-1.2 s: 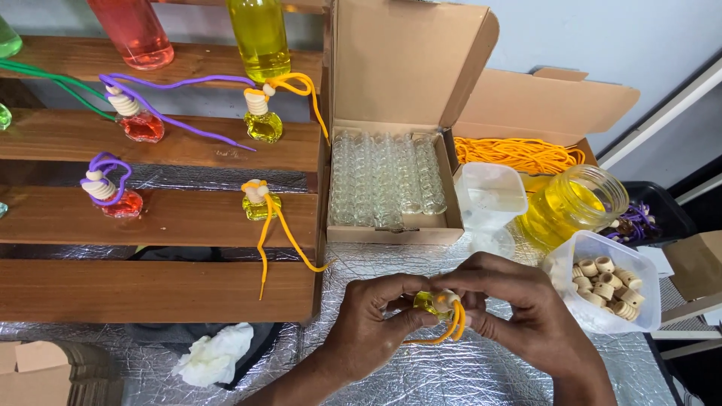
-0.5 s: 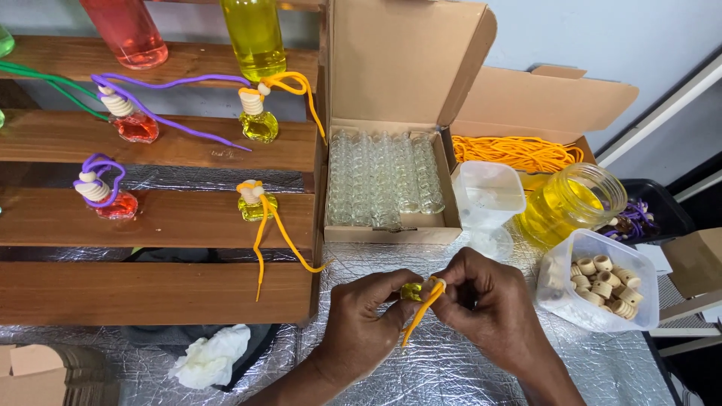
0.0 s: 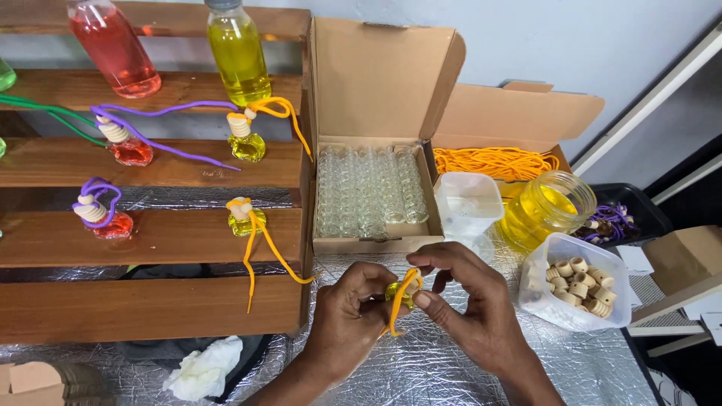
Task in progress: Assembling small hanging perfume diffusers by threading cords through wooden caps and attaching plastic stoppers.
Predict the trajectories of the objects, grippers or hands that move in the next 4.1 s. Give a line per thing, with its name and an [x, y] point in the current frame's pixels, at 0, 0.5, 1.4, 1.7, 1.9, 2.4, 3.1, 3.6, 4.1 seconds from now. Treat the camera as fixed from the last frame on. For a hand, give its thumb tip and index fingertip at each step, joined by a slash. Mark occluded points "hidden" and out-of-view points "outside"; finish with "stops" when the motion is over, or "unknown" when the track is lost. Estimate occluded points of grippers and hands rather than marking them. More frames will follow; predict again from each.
small yellow diffuser bottle with wooden cap and orange cord: [403, 293] [404, 291] [377, 312] [371, 296] [366, 271] stops
left hand: [405, 305]/[396, 284] [413, 313]/[395, 289] [375, 281]/[376, 291] [375, 270]/[372, 277] [362, 253]/[367, 259] [342, 266]/[368, 249] [322, 308]/[325, 267] [111, 371]/[43, 352] outside/[87, 383]
right hand: [416, 294]/[410, 261] [406, 296]/[405, 272] [377, 302]/[364, 286] [364, 300]/[362, 283] [368, 279]/[363, 252] [373, 270]/[369, 245] [382, 267]/[393, 235] [459, 242]/[459, 233] [439, 393]/[428, 375]

